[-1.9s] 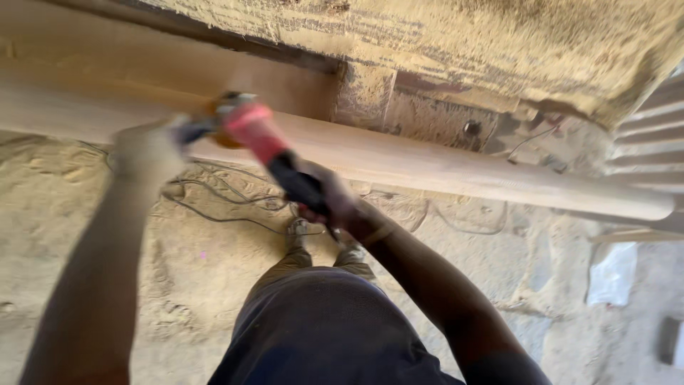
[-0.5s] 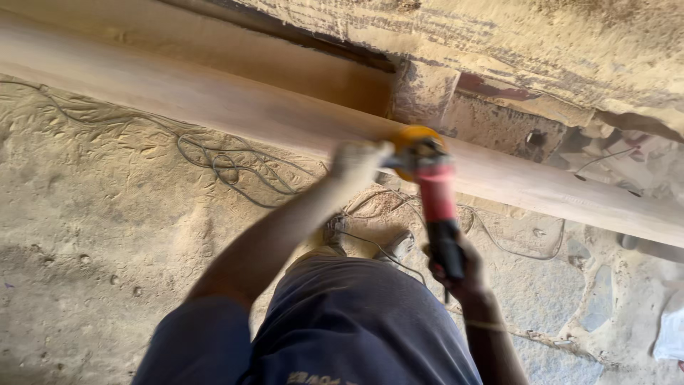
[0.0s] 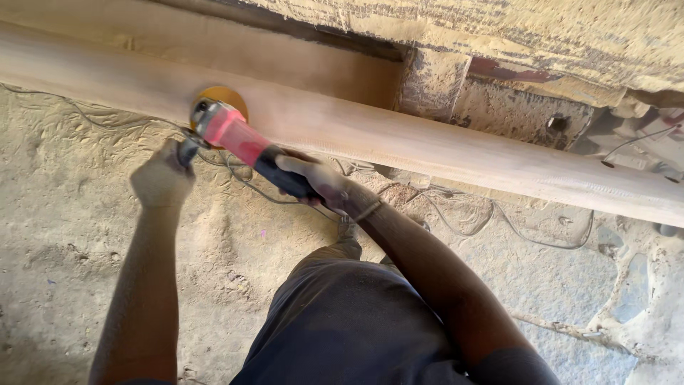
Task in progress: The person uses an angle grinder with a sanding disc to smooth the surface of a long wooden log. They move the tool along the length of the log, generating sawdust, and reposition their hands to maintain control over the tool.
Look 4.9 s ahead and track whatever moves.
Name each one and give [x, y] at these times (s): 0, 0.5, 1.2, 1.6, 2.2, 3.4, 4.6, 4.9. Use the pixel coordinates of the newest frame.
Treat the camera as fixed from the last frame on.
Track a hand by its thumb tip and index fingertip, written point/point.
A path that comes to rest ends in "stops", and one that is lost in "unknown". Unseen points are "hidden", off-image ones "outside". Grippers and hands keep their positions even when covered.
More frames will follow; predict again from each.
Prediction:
red angle grinder with yellow sanding disc: [237, 137] [478, 211] [311, 162] [265, 170] [422, 231] [482, 242] [577, 299] [676, 317]
left hand: [187, 154]/[179, 151] [425, 163]/[420, 167] [264, 168]/[260, 170] [227, 187]/[221, 182] [367, 211]/[373, 198] [421, 205]/[434, 201] [520, 263]/[523, 252] [621, 266]/[616, 259]
right hand: [282, 160]/[279, 170] [499, 263]/[458, 271] [333, 202]/[340, 196] [289, 203]/[303, 196] [420, 261]/[429, 252] [484, 271]/[480, 262] [589, 327]/[570, 321] [683, 342]/[635, 345]

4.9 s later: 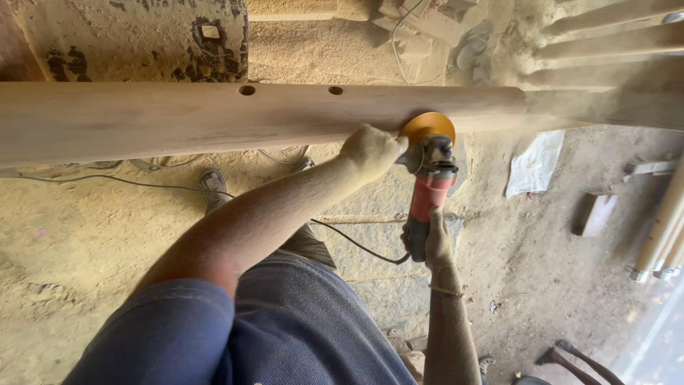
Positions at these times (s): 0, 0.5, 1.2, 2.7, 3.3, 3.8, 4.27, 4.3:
red angle grinder with yellow sanding disc: [432, 186] [312, 164] [314, 160] [145, 101] [405, 161] [383, 136] outside outside
left hand: [387, 150]/[383, 144] [238, 144]/[242, 136] [248, 135]/[248, 124] [62, 130]/[49, 116] [349, 123]/[341, 125] [314, 87]/[312, 92] outside outside
right hand: [438, 206]/[412, 218] [319, 189]/[322, 187] [323, 189]/[327, 195] [163, 140]/[206, 145] [410, 187]/[396, 200] [404, 158]/[380, 174] [56, 77]/[66, 123] [34, 72]/[49, 121]

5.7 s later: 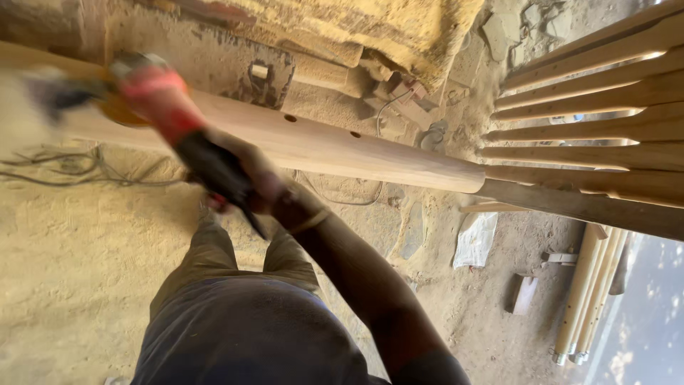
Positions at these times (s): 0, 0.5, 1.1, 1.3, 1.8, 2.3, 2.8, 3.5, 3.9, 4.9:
red angle grinder with yellow sanding disc: [169, 113] [356, 151] [300, 154] [130, 130] [399, 210] [346, 192] [150, 177] [352, 223] [403, 222] [271, 191]
left hand: [139, 115]/[142, 104] [307, 126]/[303, 122] [223, 134]/[229, 115] [46, 149]/[31, 150] [360, 159]/[352, 163] [287, 154]/[290, 155] [81, 186]/[70, 182] [302, 189]/[312, 180] [374, 178]/[372, 180] [219, 180]/[211, 178]
right hand: [216, 129]/[190, 161] [396, 179]/[362, 186] [334, 183]/[302, 205] [206, 160]/[190, 153] [419, 245]/[386, 244] [368, 231]/[344, 228] [196, 217]/[200, 181] [358, 251]/[349, 245] [401, 247]/[380, 248] [294, 229]/[298, 225]

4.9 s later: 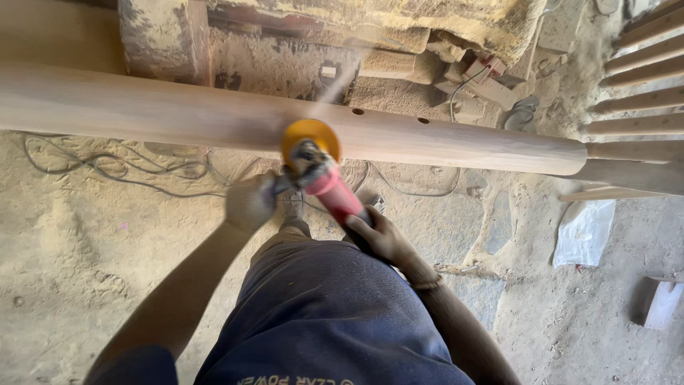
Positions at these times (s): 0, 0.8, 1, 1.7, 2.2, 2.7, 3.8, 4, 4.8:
red angle grinder with yellow sanding disc: [327, 186] [451, 190] [361, 161] [382, 180] [481, 197] [382, 179] [341, 181] [412, 206] [316, 163]
left hand: [281, 180]/[275, 179] [407, 153]/[409, 149] [305, 153]/[307, 150] [329, 156]/[332, 152] [447, 164]/[453, 145] [343, 167]/[348, 142] [298, 167]/[312, 143] [397, 176]/[410, 162] [265, 152]/[281, 130]
right hand: [350, 219]/[355, 217] [458, 217]/[436, 227] [383, 194]/[377, 199] [379, 227]/[393, 211] [462, 228]/[461, 228] [373, 218]/[373, 216] [326, 219]/[334, 215] [383, 224]/[378, 222] [305, 200]/[321, 191]

